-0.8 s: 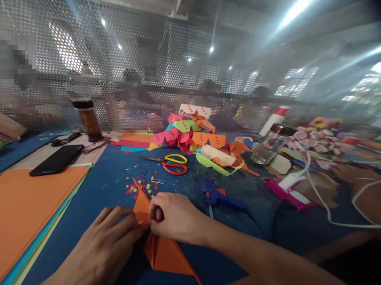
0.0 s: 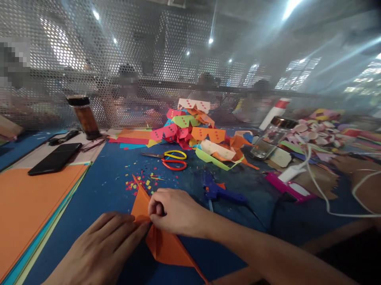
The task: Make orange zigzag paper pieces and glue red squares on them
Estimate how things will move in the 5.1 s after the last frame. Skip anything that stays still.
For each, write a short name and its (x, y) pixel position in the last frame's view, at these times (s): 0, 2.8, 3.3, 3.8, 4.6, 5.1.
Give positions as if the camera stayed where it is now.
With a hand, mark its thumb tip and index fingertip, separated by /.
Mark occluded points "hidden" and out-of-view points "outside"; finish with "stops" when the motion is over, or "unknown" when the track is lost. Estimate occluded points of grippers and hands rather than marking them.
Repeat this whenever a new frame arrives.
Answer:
folded orange paper glasses: (152, 226) (155, 231) (154, 222) (156, 217) (145, 219) (141, 225)
right hand: (156, 217)/(153, 216) (145, 220)/(151, 214) (156, 208)/(160, 210) (161, 202)/(162, 205) (140, 214)/(148, 202) (135, 226)/(143, 208)

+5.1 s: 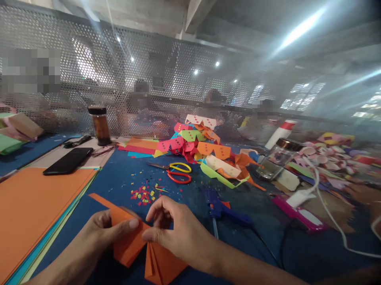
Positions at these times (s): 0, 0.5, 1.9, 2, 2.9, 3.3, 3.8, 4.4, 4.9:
folded orange paper glasses: (145, 237) (147, 216) (146, 219) (147, 216) (141, 225) (141, 226) (143, 223) (143, 220) (143, 219)
left hand: (143, 219)/(141, 227) (133, 204)/(137, 213) (134, 205)/(138, 213) (134, 204)/(139, 212) (146, 228)/(133, 239) (146, 224)/(138, 239) (147, 228)/(138, 237) (143, 219)/(130, 240) (142, 220)/(130, 235)
right hand: (139, 238)/(148, 220) (151, 213)/(156, 220) (148, 217)/(160, 227) (150, 214)/(161, 224) (144, 219)/(156, 230) (144, 225)/(155, 234) (146, 217)/(157, 227) stops

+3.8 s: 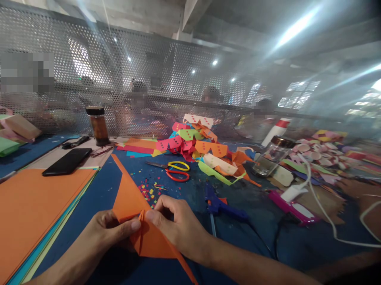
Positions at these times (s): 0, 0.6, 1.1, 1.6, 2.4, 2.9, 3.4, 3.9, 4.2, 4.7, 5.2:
folded orange paper glasses: (143, 219) (143, 216) (144, 216) (145, 213) (139, 227) (150, 243) (140, 241) (141, 241) (142, 240) (144, 239) (146, 233)
left hand: (147, 223)/(139, 232) (144, 215)/(131, 235) (142, 215)/(130, 230) (144, 213)/(135, 231) (135, 197)/(134, 203) (168, 214)/(159, 224) (162, 205)/(159, 212) (160, 204)/(159, 213) (158, 204)/(155, 211) (150, 194)/(149, 200) (153, 198)/(149, 206)
right hand: (146, 213)/(157, 222) (148, 209)/(158, 220) (148, 211)/(158, 221) (149, 209)/(159, 220) (140, 228)/(155, 234) (154, 197)/(156, 199) (152, 203)/(154, 202) (154, 205)/(152, 205) (154, 204)/(149, 206) (155, 202)/(149, 203) (152, 200)/(155, 207)

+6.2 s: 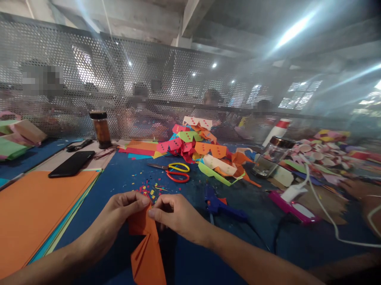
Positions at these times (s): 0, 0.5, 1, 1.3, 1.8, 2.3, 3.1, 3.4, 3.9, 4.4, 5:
folded orange paper glasses: (149, 234) (149, 231) (149, 233) (149, 234) (149, 226) (148, 222) (155, 201) (156, 199) (155, 202) (148, 217) (146, 215)
left hand: (153, 197)/(147, 212) (152, 193)/(145, 209) (153, 194)/(146, 205) (153, 193)/(146, 210) (152, 191)/(139, 206) (149, 187)/(139, 202) (165, 218)/(162, 223) (167, 225)/(161, 227) (161, 206)/(166, 208) (160, 207)/(160, 208) (157, 202)/(157, 207)
right hand: (143, 216)/(154, 219) (144, 217)/(155, 217) (142, 219)/(155, 219) (142, 225)/(153, 223) (144, 221)/(156, 224) (144, 217)/(156, 221) (158, 190)/(162, 201) (157, 189)/(163, 198) (157, 191)/(162, 200) (152, 203)/(157, 212) (153, 204)/(156, 211)

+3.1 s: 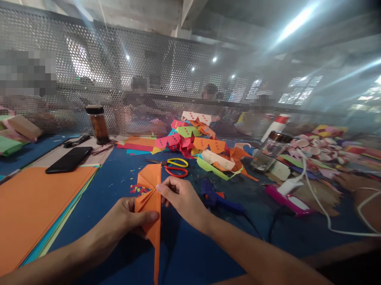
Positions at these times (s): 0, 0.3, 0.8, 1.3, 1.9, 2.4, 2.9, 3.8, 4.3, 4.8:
folded orange paper glasses: (153, 195) (154, 193) (153, 196) (147, 211) (144, 209) (134, 194) (132, 193) (132, 191) stops
left hand: (163, 211)/(160, 216) (165, 218)/(159, 220) (158, 200)/(164, 202) (158, 200)/(158, 202) (155, 196)/(156, 201) (142, 180)/(139, 180) (141, 179)/(138, 182) (144, 182)/(142, 184) (144, 184)/(143, 186) (143, 184)/(141, 190)
right hand: (156, 185)/(160, 195) (154, 183)/(161, 192) (155, 185)/(160, 194) (150, 197)/(155, 206) (152, 198)/(154, 205) (157, 202)/(150, 204) (150, 210)/(146, 211) (145, 207)/(152, 209) (147, 207)/(154, 200) (149, 204)/(155, 198)

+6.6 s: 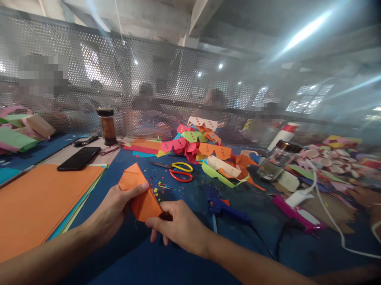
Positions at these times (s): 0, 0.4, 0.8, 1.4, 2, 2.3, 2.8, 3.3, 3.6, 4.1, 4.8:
folded orange paper glasses: (140, 194) (141, 194) (140, 196) (150, 230) (150, 240) (150, 243) (151, 235) (146, 212) (145, 209) (142, 198) (145, 198)
left hand: (150, 183)/(149, 187) (150, 183)/(147, 189) (152, 184)/(151, 189) (167, 227)/(154, 229) (166, 242)/(161, 242) (166, 248)/(161, 249) (166, 237)/(157, 235) (161, 214)/(156, 212) (161, 202)/(157, 205) (153, 188)/(153, 193) (149, 188)/(149, 188)
right hand: (146, 222)/(149, 228) (148, 215)/(156, 228) (151, 208)/(154, 234) (160, 192)/(166, 202) (158, 200)/(162, 210) (157, 200)/(161, 211) (163, 189)/(168, 207) (159, 193)/(162, 207) (154, 202)/(162, 215) (151, 207)/(162, 221) (161, 194)/(159, 203)

